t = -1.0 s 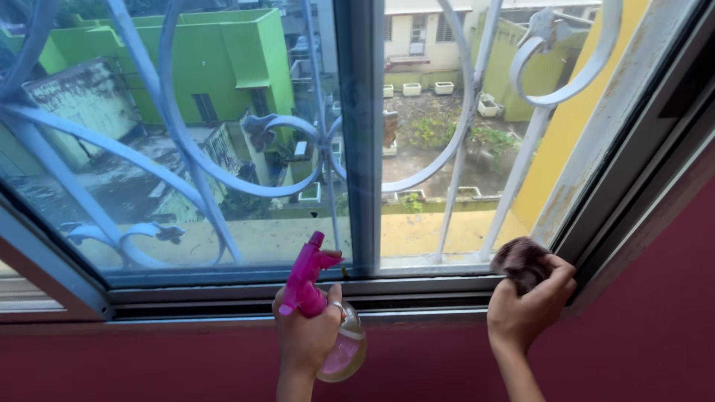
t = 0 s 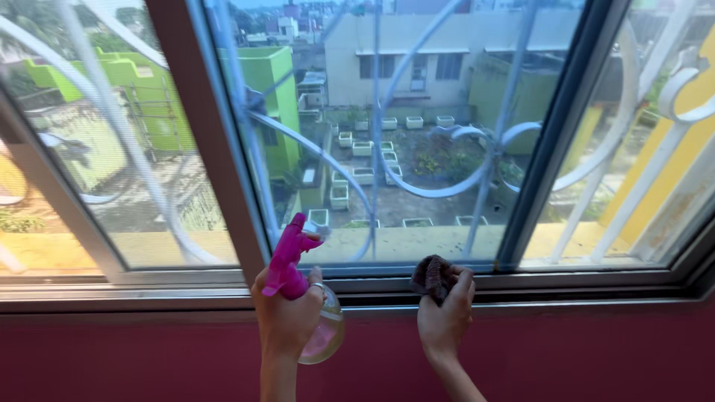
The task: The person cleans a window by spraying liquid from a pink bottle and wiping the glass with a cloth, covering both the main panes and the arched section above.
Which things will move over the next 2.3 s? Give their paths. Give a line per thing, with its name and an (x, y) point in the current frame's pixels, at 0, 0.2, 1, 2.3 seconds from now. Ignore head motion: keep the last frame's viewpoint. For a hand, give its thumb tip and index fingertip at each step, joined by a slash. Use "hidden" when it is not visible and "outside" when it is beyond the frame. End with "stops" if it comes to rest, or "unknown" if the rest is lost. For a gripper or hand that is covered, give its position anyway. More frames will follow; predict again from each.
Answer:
pink spray bottle: (306, 295) (273, 296) (268, 280) (251, 207)
dark brown cloth: (433, 278) (403, 277) (383, 149) (332, 176)
left hand: (316, 268)/(308, 259) (287, 271)/(283, 232) (280, 258)/(281, 219) (268, 182)/(263, 153)
right hand: (431, 289)/(448, 271) (399, 284)/(417, 270) (390, 182)/(366, 143) (344, 198)/(308, 194)

